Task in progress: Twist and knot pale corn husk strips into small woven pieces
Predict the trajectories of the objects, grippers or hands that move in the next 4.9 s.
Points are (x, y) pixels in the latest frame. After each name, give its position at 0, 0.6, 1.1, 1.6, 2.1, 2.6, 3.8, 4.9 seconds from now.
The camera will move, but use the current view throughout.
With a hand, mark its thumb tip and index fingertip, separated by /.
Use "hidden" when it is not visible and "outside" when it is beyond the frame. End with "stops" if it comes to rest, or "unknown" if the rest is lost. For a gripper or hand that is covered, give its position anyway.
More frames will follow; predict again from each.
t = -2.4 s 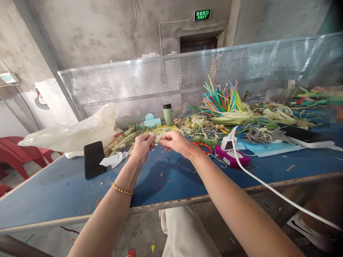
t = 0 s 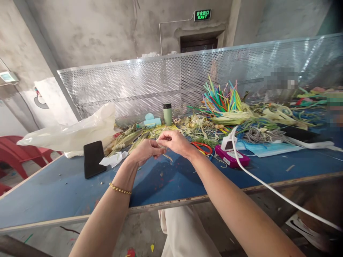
pale corn husk strip: (162, 151) (160, 141) (159, 140) (159, 141) (159, 140) (156, 136) (160, 138) (159, 139)
left hand: (168, 152)/(162, 155) (164, 143)/(159, 148) (164, 144)/(159, 148) (165, 145)/(160, 147) (164, 143)/(160, 145) (159, 135)/(156, 137) (162, 137)/(160, 137) (160, 135)/(157, 141)
right hand: (157, 142)/(159, 145) (159, 139)/(163, 142) (162, 139)/(164, 142) (158, 140)/(162, 142) (161, 138)/(163, 140) (156, 140)/(160, 148) (159, 135)/(161, 137) (157, 138)/(161, 140)

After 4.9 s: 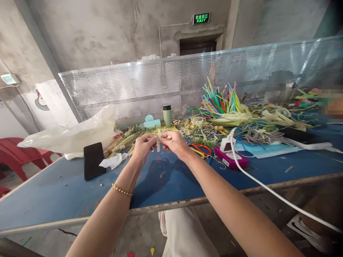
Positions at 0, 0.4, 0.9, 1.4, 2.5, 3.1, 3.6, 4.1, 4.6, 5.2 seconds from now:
pale corn husk strip: (159, 141) (160, 140) (157, 137) (156, 138) (156, 143) (160, 137) (160, 138) (159, 138) (161, 139) (165, 149)
left hand: (160, 137)/(157, 142) (164, 139)/(163, 139) (160, 137)/(158, 141) (160, 139)/(159, 141) (157, 141)/(158, 142) (165, 140)/(163, 142) (163, 140)/(162, 143) (163, 140)/(161, 142) (165, 140)/(163, 143) (168, 147)/(165, 149)
right hand: (157, 139)/(161, 141) (159, 139)/(161, 141) (161, 140)/(162, 142) (161, 138)/(160, 136) (159, 138)/(161, 142) (162, 140)/(163, 145) (163, 140)/(166, 144) (164, 137)/(166, 143) (160, 137)/(164, 142) (165, 140)/(166, 143)

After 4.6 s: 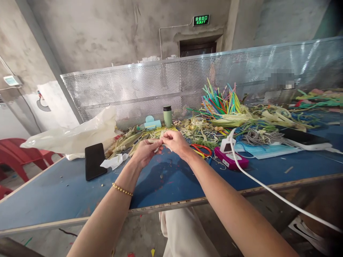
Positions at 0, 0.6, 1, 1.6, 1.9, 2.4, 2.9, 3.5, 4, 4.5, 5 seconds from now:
pale corn husk strip: (161, 140) (166, 149) (168, 153) (162, 153) (163, 156) (162, 157) (162, 155) (159, 156) (158, 155) (161, 154) (161, 154)
left hand: (165, 141)/(163, 144) (168, 148)/(165, 150) (169, 152)/(167, 153) (165, 156)/(165, 157) (168, 156)/(165, 157) (167, 157)/(163, 159) (168, 158)/(164, 161) (164, 157)/(163, 158) (161, 156)/(158, 154) (162, 154)/(158, 156) (162, 153)/(158, 160)
right hand: (161, 138)/(164, 142) (165, 140)/(167, 144) (161, 141)/(162, 146) (157, 152)/(160, 153) (160, 153)/(162, 155) (160, 151)/(162, 155) (162, 152)/(163, 155) (159, 157)/(158, 156) (160, 157)/(156, 148) (163, 160)/(163, 161) (161, 158)/(164, 159)

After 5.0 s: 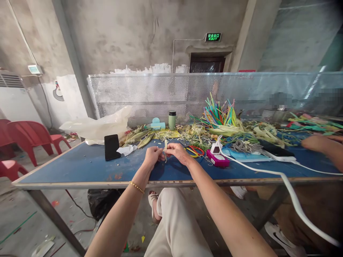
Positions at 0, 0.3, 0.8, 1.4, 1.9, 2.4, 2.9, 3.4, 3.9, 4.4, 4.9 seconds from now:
left hand: (166, 148)/(162, 153) (163, 148)/(161, 153) (162, 153)/(165, 151) (163, 150)/(164, 147) (164, 152)/(165, 150) (164, 151)/(164, 154) (163, 150)/(164, 152) (169, 148)/(169, 153) (168, 149)/(166, 151) (171, 152)/(168, 153) (166, 148)/(163, 151)

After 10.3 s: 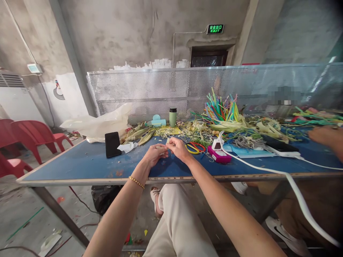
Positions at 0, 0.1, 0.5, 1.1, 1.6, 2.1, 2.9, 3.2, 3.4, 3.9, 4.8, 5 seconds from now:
pale corn husk strip: (165, 147) (165, 147) (165, 148) (165, 146) (166, 146) (169, 150) (167, 148) (164, 146) (164, 148) (160, 142) (165, 142) (165, 142)
left hand: (170, 149)/(167, 149) (170, 149)/(167, 149) (168, 144)/(168, 148) (172, 148)/(168, 152) (169, 148)/(167, 149) (171, 150)/(169, 152) (169, 148)/(167, 150) (168, 146)/(166, 148) (170, 147)/(167, 149) (163, 141)/(161, 143) (168, 143)/(166, 144) (170, 145)/(167, 145)
right hand: (166, 144)/(170, 147) (166, 144)/(170, 147) (166, 142)/(170, 146) (167, 143)/(170, 147) (168, 140)/(168, 143) (166, 146)/(166, 147) (169, 137)/(167, 142) (166, 145)/(169, 147) (167, 145)/(169, 148) (173, 136)/(172, 140) (164, 146)/(166, 149) (164, 146)/(166, 149)

